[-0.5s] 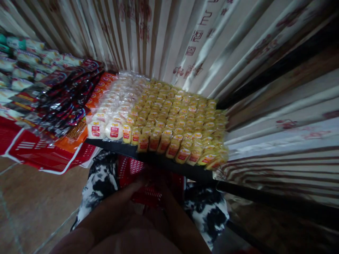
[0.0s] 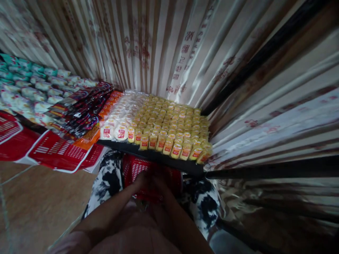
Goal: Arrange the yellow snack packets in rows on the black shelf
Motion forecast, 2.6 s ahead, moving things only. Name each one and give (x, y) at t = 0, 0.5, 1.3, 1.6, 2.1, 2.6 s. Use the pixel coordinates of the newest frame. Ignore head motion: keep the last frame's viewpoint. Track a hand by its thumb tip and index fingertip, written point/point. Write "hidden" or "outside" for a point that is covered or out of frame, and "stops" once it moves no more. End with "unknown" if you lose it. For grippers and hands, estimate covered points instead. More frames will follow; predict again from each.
yellow snack packet with red label: hidden hidden (158, 166) (160, 166) (174, 165) (185, 157)
left hand: (148, 179)/(152, 180) (147, 179)/(151, 172) (153, 190)/(154, 177) (160, 191)/(158, 182) (175, 182)/(175, 175) (190, 168)/(191, 167)

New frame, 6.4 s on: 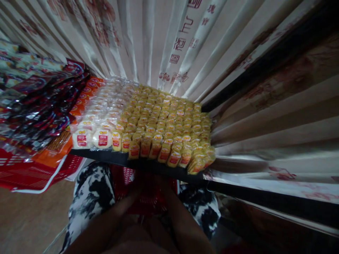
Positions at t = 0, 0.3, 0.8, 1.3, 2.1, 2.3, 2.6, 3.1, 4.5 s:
yellow snack packet with red label: hidden hidden hidden hidden (146, 189) (162, 184) (185, 176) (191, 167) (189, 159)

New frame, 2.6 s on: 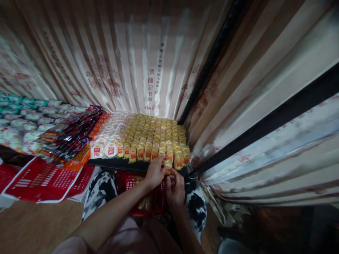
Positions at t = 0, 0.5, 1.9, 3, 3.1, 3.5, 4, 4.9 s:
yellow snack packet with red label: (168, 165) (171, 160) (170, 157) stops
left hand: (166, 168)/(167, 158) (170, 161)/(172, 154) (168, 165)/(171, 158) (163, 170)/(168, 161) (165, 168)/(169, 159) (170, 167)/(172, 159) stops
right hand: (170, 176)/(172, 169) (171, 173)/(171, 166) (168, 171)/(169, 160) (168, 169)/(168, 158) (167, 169)/(167, 158) (169, 171)/(171, 160) (173, 170)/(176, 159) (174, 167)/(176, 157)

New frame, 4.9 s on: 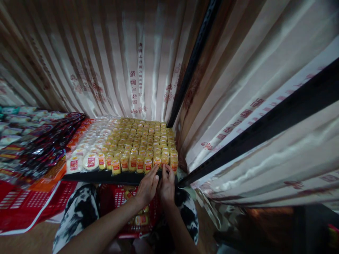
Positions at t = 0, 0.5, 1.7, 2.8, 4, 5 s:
left hand: (157, 177)/(159, 167) (157, 176)/(159, 167) (146, 183)/(150, 172) (152, 178)/(152, 165) (151, 177)/(152, 166) (133, 178)/(136, 166)
right hand: (161, 177)/(163, 164) (159, 176)/(164, 164) (161, 181)/(157, 166) (156, 176)/(157, 166) (160, 177)/(159, 166) (140, 173)/(139, 161)

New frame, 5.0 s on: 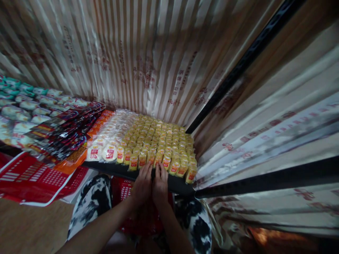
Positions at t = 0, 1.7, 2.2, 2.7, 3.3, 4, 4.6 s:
left hand: (151, 178)/(154, 167) (160, 175)/(160, 163) (159, 171)/(158, 159) (158, 169)/(159, 159) (149, 179)/(147, 165) (151, 173)/(149, 160) (151, 172)/(149, 160)

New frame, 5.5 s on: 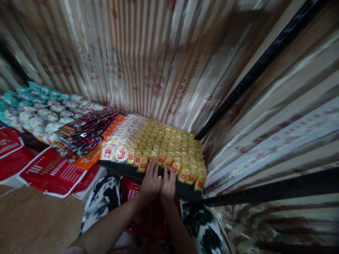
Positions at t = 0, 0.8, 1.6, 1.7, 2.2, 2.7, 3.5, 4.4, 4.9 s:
left hand: (159, 176)/(159, 166) (146, 174)/(146, 163) (148, 172)/(148, 161) (148, 173)/(148, 162) (143, 169)/(141, 157) (140, 167)/(139, 157) (137, 160)/(137, 152) stops

